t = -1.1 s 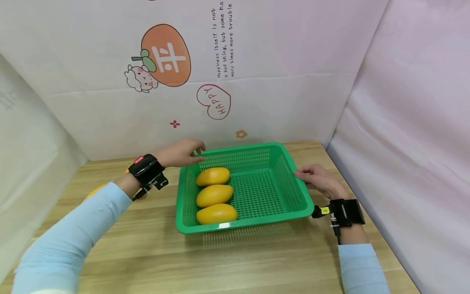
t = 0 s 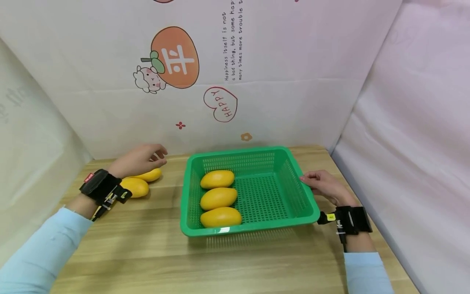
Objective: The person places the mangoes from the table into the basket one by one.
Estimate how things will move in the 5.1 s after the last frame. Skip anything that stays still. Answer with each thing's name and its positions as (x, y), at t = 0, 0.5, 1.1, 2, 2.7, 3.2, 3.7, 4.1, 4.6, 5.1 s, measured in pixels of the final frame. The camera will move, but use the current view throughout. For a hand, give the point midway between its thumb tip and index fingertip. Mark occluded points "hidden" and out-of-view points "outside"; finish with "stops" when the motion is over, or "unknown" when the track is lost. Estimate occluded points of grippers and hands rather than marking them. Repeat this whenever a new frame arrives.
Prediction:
yellow mango: (134, 188) (134, 188) (134, 188) (135, 191) (133, 194) (137, 195) (144, 186) (150, 177) (166, 167) (190, 163)
left hand: (170, 160) (153, 168) (143, 183) (144, 189) (146, 191) (151, 193) (156, 180) (162, 173) (178, 163) (201, 158)

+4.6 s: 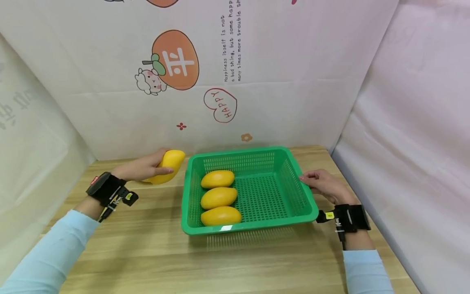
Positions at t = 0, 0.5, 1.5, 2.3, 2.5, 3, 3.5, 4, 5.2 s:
yellow mango: (167, 167) (189, 162) (236, 180) (262, 205) (262, 210) stops
left hand: (178, 163) (201, 158) (247, 178) (271, 204) (272, 210) (270, 212) (268, 213) (262, 197) (183, 149)

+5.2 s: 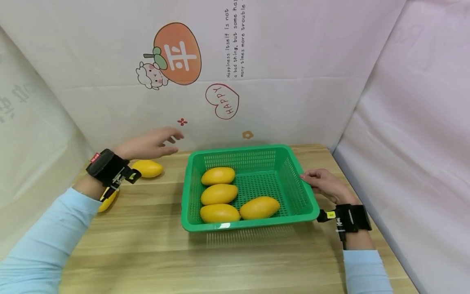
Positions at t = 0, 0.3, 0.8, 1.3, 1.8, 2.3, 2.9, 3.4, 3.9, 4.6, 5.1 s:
yellow mango: (147, 169) (147, 169) (147, 169) (148, 168) (147, 174) (146, 178) (145, 176) (147, 168) (157, 165) (188, 158) (224, 162)
left hand: (184, 145) (167, 144) (155, 157) (156, 164) (155, 173) (156, 175) (155, 175) (157, 166) (169, 162) (198, 156) (231, 164)

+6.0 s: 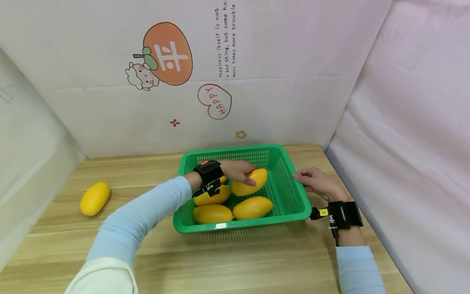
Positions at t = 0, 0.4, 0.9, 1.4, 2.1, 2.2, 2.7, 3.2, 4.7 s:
yellow mango: (250, 182) (251, 187) (247, 192) stops
left hand: (259, 182) (262, 184) (260, 188) (259, 185) (226, 169) (215, 165) (171, 160) (144, 164) (106, 190)

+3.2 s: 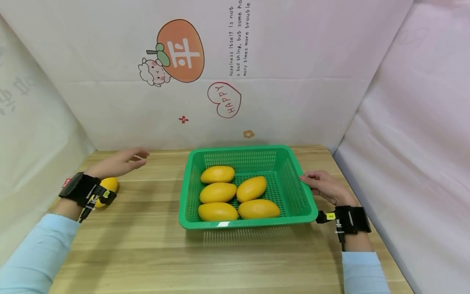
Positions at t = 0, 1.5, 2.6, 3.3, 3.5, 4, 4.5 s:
yellow mango: (106, 192) (106, 190) (111, 189) (125, 179) (130, 177) (138, 174) (144, 172)
left hand: (152, 159) (114, 183) (116, 181) (133, 171) (138, 168) (146, 165) (153, 163)

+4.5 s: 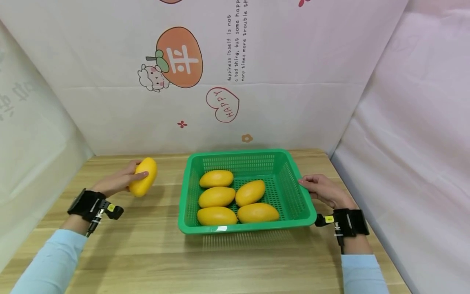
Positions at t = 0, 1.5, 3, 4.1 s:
yellow mango: (143, 177) (186, 162) (242, 168) (249, 178)
left hand: (152, 167) (193, 154) (252, 164) (259, 176)

